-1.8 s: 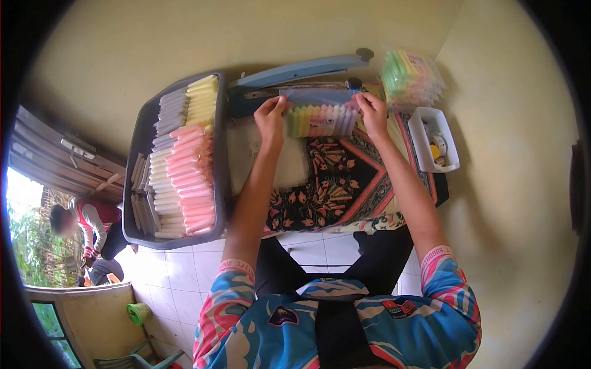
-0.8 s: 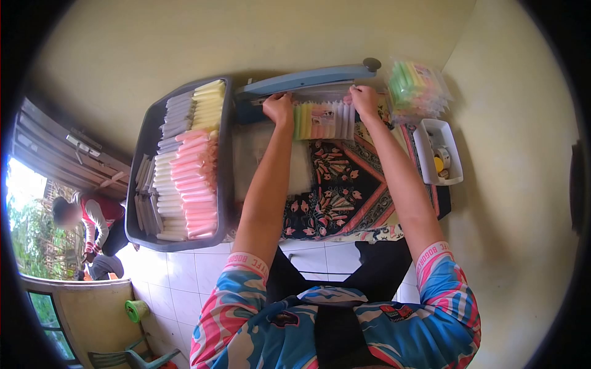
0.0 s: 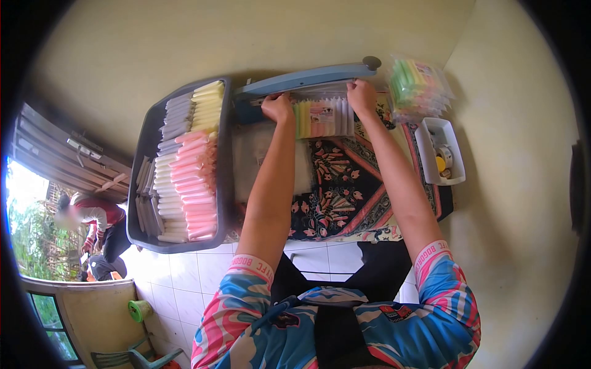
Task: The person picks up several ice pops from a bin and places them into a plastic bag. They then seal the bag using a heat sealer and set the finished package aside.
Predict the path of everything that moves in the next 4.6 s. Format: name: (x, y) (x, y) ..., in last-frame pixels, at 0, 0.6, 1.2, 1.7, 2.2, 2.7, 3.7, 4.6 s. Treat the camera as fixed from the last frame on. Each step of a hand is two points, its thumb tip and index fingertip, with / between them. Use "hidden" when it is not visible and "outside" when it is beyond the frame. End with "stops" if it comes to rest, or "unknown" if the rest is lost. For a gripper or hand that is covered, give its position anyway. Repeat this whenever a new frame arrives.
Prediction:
clear bag of colorful ice pops: (323, 115) (322, 115) (322, 114) (321, 115) (322, 114) (321, 116) (321, 121) (321, 137)
left hand: (288, 92)/(284, 93) (284, 90)/(283, 94) (282, 93)/(279, 96) (281, 90)/(277, 94) (283, 91)/(280, 94) (286, 92)/(283, 93) (281, 103)/(281, 102) (280, 120)/(281, 120)
right hand: (348, 82)/(351, 85) (348, 85)/(352, 87) (346, 85)/(348, 86) (347, 88)/(349, 87) (347, 88)/(349, 88) (351, 86)/(354, 88) (359, 97)/(358, 96) (362, 112)/(361, 113)

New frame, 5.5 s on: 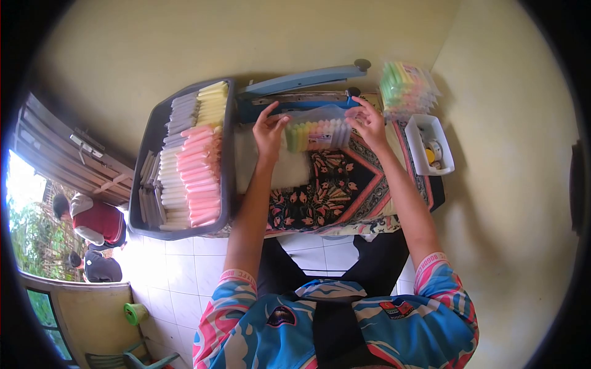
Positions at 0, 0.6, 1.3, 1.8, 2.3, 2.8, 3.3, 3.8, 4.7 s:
clear bag of colorful ice pops: (318, 131) (318, 132) (319, 133) (318, 132) (321, 132) (320, 132) (321, 127) (321, 125) (316, 118)
left hand: (288, 117)/(283, 109) (284, 118)/(284, 117) (287, 121)/(285, 116) (281, 121)/(281, 121) (289, 128)/(287, 120) (285, 121)/(283, 120) (285, 114)/(285, 114) (284, 106)/(284, 110) (286, 93)/(284, 98)
right hand: (349, 117)/(350, 107) (349, 116)/(350, 109) (350, 118)/(350, 116) (351, 118)/(351, 117) (351, 118)/(351, 116) (352, 116)/(352, 115) (353, 108)/(352, 106) (356, 102)/(354, 101) (344, 93)/(345, 97)

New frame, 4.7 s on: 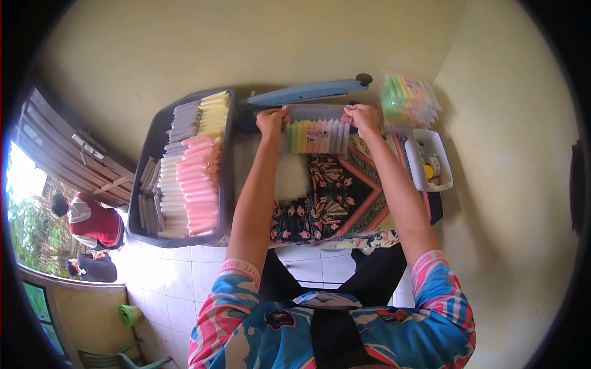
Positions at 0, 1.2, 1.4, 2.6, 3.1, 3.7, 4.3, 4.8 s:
left hand: (287, 106)/(285, 111) (285, 102)/(285, 105) (286, 101)/(284, 104) (279, 102)/(276, 104) stops

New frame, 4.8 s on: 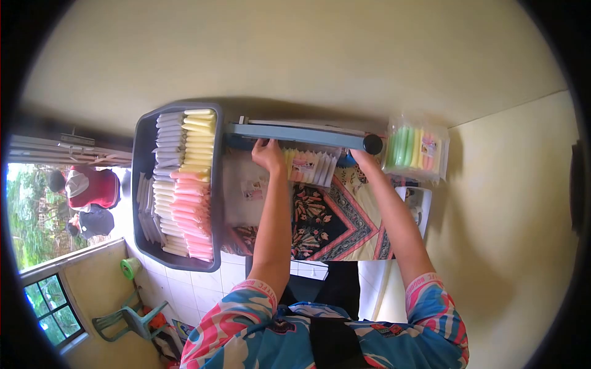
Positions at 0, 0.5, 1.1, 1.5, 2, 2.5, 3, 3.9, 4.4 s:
left hand: (274, 134)/(270, 132) (273, 135)/(269, 133) (274, 133)/(270, 130) (273, 133)/(260, 136) (272, 133)/(261, 133) (271, 137)/(263, 135) (254, 125)/(250, 123) (276, 129)/(280, 130) (277, 133)/(284, 131)
right hand: (342, 145)/(344, 141) (338, 141)/(340, 141) (332, 142)/(317, 122) (317, 134)/(304, 135) (332, 138)/(297, 136) stops

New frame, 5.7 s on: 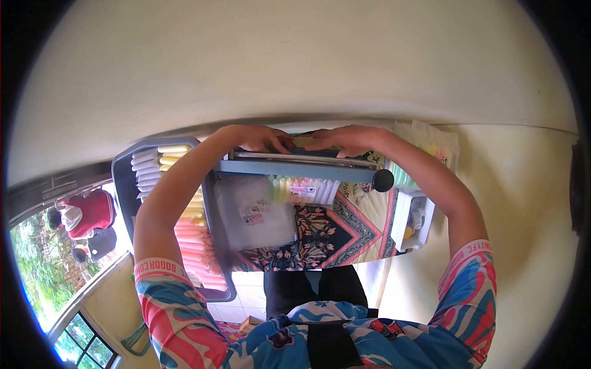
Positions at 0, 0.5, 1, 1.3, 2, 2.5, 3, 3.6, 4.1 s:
left hand: (270, 161)/(290, 158) (273, 159)/(293, 161) (275, 161)/(304, 160) (274, 161)/(299, 160) (271, 156)/(305, 158) stops
right hand: (341, 160)/(307, 149) (340, 158)/(315, 150) (340, 158)/(315, 146) (341, 159)/(315, 145) (342, 158)/(321, 137) (342, 159)/(329, 136) (343, 162)/(327, 140) (369, 135)/(361, 120) (368, 156)/(368, 148)

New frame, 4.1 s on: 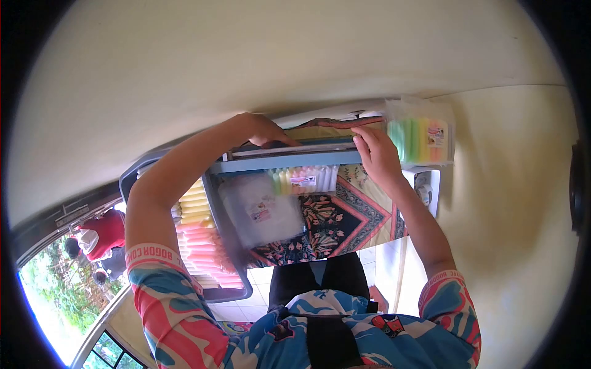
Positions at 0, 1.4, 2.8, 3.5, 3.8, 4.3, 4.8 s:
left hand: (270, 148)/(299, 149) (270, 151)/(293, 145) (285, 194)/(270, 176) (287, 194)/(287, 181) (286, 195)/(290, 181) (282, 195)/(292, 187) unknown

